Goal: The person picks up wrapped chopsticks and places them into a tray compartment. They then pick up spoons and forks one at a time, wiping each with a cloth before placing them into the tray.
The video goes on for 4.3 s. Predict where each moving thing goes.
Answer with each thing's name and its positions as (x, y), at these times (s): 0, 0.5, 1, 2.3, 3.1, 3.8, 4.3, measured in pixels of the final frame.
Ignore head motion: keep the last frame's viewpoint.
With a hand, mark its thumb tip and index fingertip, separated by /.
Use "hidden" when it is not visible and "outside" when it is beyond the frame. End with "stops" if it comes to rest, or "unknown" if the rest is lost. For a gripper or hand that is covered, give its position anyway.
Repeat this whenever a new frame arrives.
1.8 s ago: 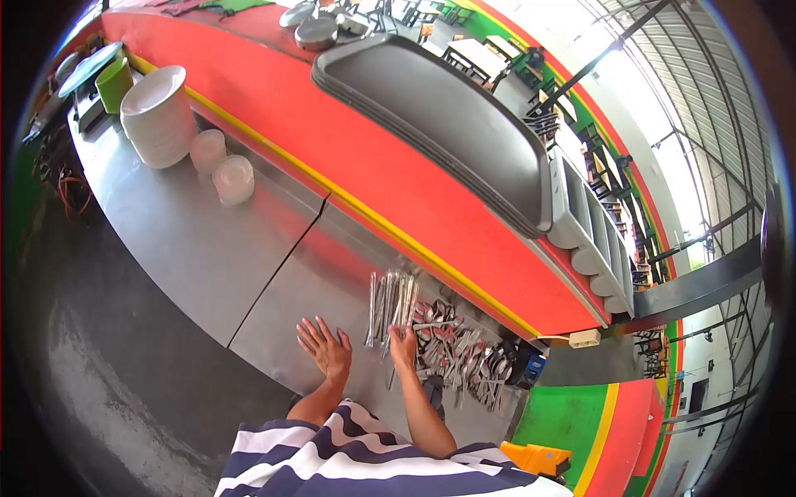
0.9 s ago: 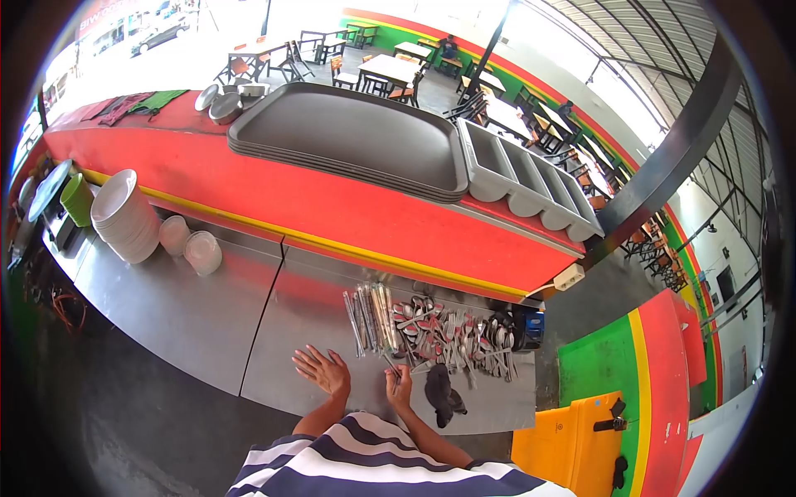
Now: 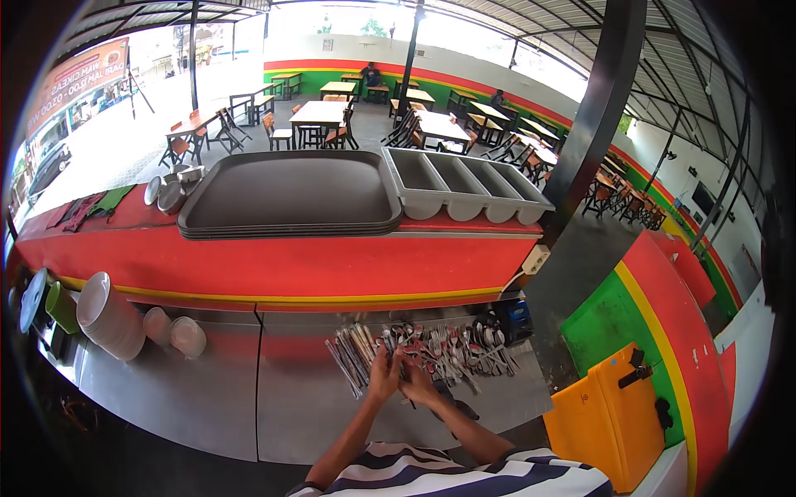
bunch of wrapped dark chopsticks: (397, 360) (383, 144) (399, 142) (411, 179) hidden hidden hidden
left hand: (399, 350)/(399, 352) (386, 133)/(393, 138) (397, 129)/(400, 136) (412, 157)/(402, 147) (413, 175)/(397, 155) (350, 305)/(350, 297) (351, 378)/(342, 376)
right hand: (392, 375)/(392, 364) (415, 175)/(414, 172) (416, 167)/(417, 171) (416, 180)/(420, 171) (426, 168)/(429, 169) (431, 168)/(435, 166) (359, 372)/(367, 362)

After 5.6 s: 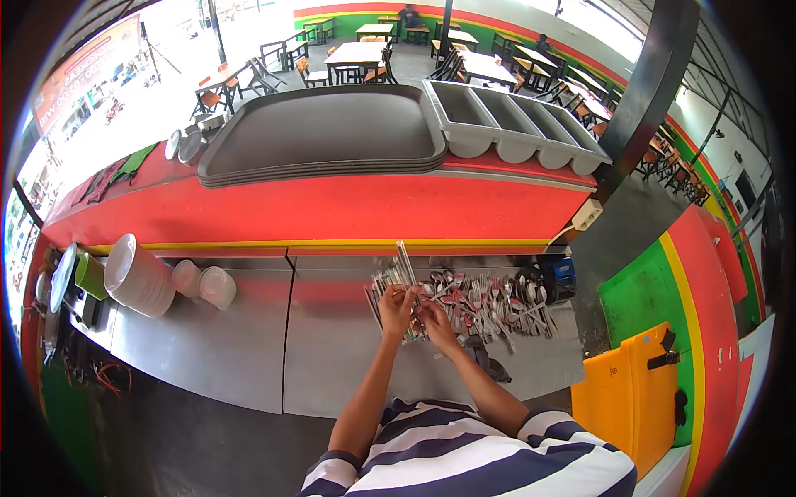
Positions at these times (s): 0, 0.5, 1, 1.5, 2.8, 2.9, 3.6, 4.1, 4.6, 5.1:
bunch of wrapped dark chopsticks: (409, 278) (421, 201) (455, 45) (460, 77) (454, 82) (454, 82) (461, 98) hidden hidden hidden
left hand: (413, 287)/(408, 291) (430, 212)/(430, 212) (465, 54)/(459, 59) (461, 84)/(451, 88) (459, 86)/(451, 88) (459, 86)/(451, 89) (466, 92)/(459, 89) (466, 166)/(459, 174) (386, 330)/(376, 329) (383, 332)/(377, 334)
right hand: (418, 309)/(414, 309) (444, 233)/(440, 241) (474, 76)/(470, 86) (463, 103)/(464, 104) (458, 106)/(463, 105) (458, 106)/(463, 105) (469, 102)/(472, 103) (479, 82)/(475, 81) (391, 326)/(397, 318) (396, 330)/(403, 324)

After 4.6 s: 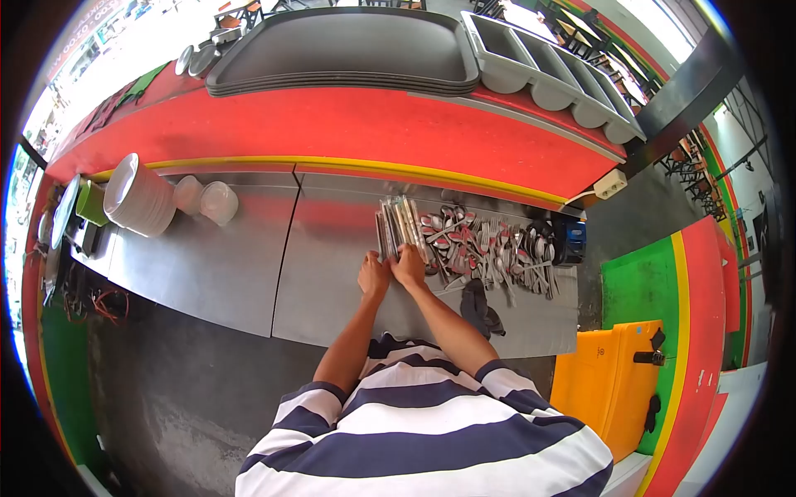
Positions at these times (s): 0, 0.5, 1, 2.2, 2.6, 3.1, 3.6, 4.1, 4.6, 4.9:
bunch of wrapped dark chopsticks: (391, 234) (392, 238) (393, 231) outside (507, 5) (502, 6) (501, 9) (504, 11) (504, 25) hidden
bunch of wrapped dark chopsticks: (379, 236) (376, 237) (366, 238) (395, 241) stops
left hand: (388, 258)/(377, 256) (385, 260)/(378, 262) (385, 244)/(378, 248) outside/(539, 2) (513, 23)/(503, 30) (508, 27)/(500, 35) (503, 29)/(493, 30) (505, 30)/(499, 31) (509, 31)/(492, 23) (498, 33)/(488, 25)
right hand: (393, 255)/(400, 247) (397, 260)/(406, 255) (407, 257)/(405, 251) (531, 15)/(530, 2) (510, 41)/(509, 38) (512, 47)/(516, 47) (507, 50)/(508, 43) (504, 46)/(505, 42) (512, 43)/(511, 44) (513, 42)/(512, 42)

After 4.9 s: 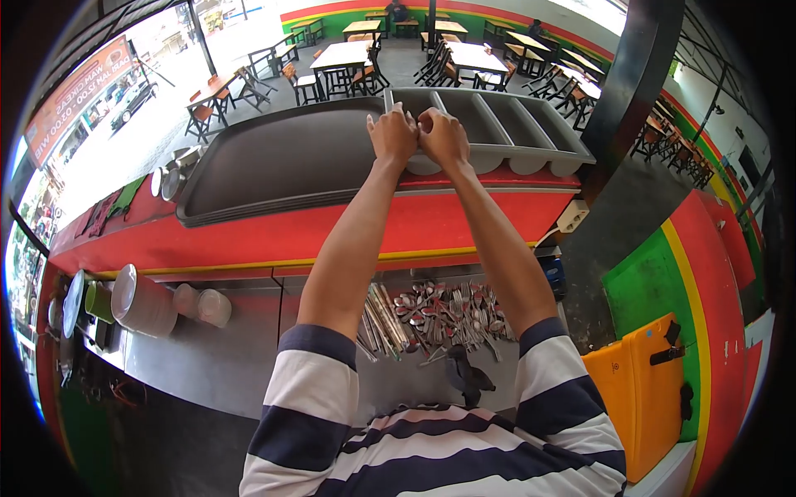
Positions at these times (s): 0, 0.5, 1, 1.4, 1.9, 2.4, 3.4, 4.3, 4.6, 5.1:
bunch of wrapped dark chopsticks: (366, 348) (366, 348) (346, 328) (353, 327) (395, 286) (490, 77) (437, 83) (435, 88) (439, 92) (441, 97)
left hand: (409, 115)/(400, 109) (402, 226)/(399, 215) (363, 342)/(350, 344) (363, 346)/(357, 346) (398, 319)/(395, 311) (440, 119)/(444, 105) (422, 110)/(418, 115) (422, 110)/(417, 117) (420, 110)/(416, 116) (418, 119)/(416, 114)
right hand: (423, 123)/(424, 121) (426, 112)/(424, 109) (357, 305)/(358, 302) (373, 344)/(374, 336) (392, 306)/(389, 307) (446, 103)/(432, 103) (423, 100)/(424, 112) (424, 105)/(424, 111) stops

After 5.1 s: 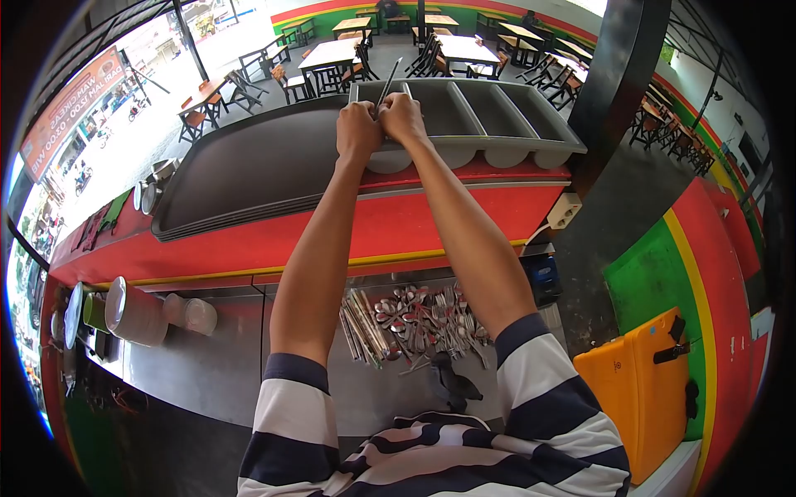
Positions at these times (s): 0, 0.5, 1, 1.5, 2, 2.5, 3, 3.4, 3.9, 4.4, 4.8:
bunch of wrapped dark chopsticks: (388, 87) (379, 112) hidden hidden hidden hidden hidden hidden hidden hidden hidden
bunch of wrapped dark chopsticks: hidden hidden hidden hidden (349, 324) (349, 324) (345, 325) (343, 328) (344, 326) (343, 325) (338, 279)
bunch of wrapped wooden chopsticks: hidden hidden hidden (343, 321) (337, 323) (326, 328) (324, 327) (321, 331) (319, 334) (326, 344) (326, 344)
left hand: (375, 115)/(375, 109) (381, 108)/(375, 112) (383, 122)/(382, 105) (355, 346)/(351, 340) (355, 353)/(350, 348) (352, 351)/(349, 353) (351, 353)/(347, 354) (349, 353)/(346, 357) (349, 355)/(348, 359) (358, 351)/(360, 346) (352, 324)/(351, 314)
right hand: (383, 105)/(383, 104) (383, 103)/(382, 100) (385, 96)/(379, 91) (348, 277)/(354, 266) (363, 342)/(365, 336) (364, 342)/(372, 339) (351, 349)/(357, 348) (356, 352)/(361, 346) (362, 350)/(364, 346) (353, 340)/(357, 338) (355, 309)/(348, 311)

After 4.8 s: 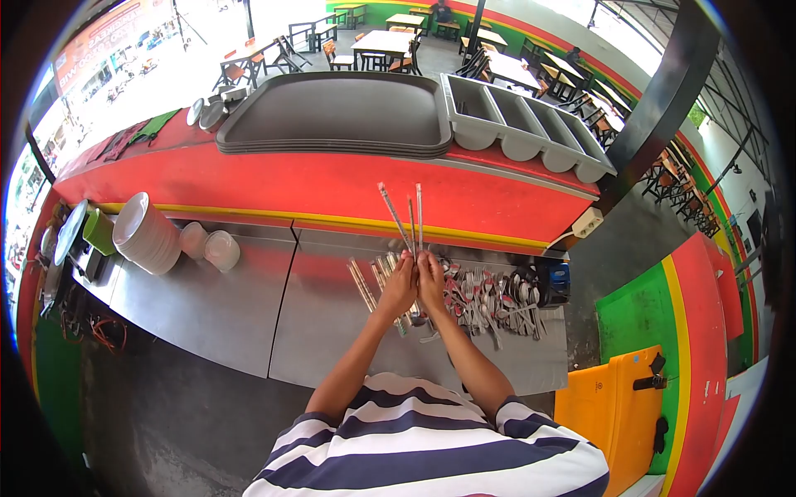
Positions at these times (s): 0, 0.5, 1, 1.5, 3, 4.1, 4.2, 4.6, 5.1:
bunch of wrapped dark chopsticks: (408, 226) (474, 107) (482, 62) (481, 73) (481, 78) hidden hidden hidden hidden
left hand: (416, 268)/(414, 259) (471, 160)/(469, 153) (480, 94)/(472, 98) (476, 102)/(470, 102) (478, 103)/(471, 105) (461, 131)/(461, 121) (443, 187)/(442, 177) (415, 339)/(412, 315) (406, 345)/(401, 322)
right hand: (421, 255)/(412, 257) (484, 146)/(474, 142) (481, 90)/(483, 92) (483, 100)/(485, 103) (485, 90)/(482, 103) (490, 86)/(483, 89) (510, 83)/(502, 85) (412, 228)/(412, 234) (406, 296)/(410, 286)

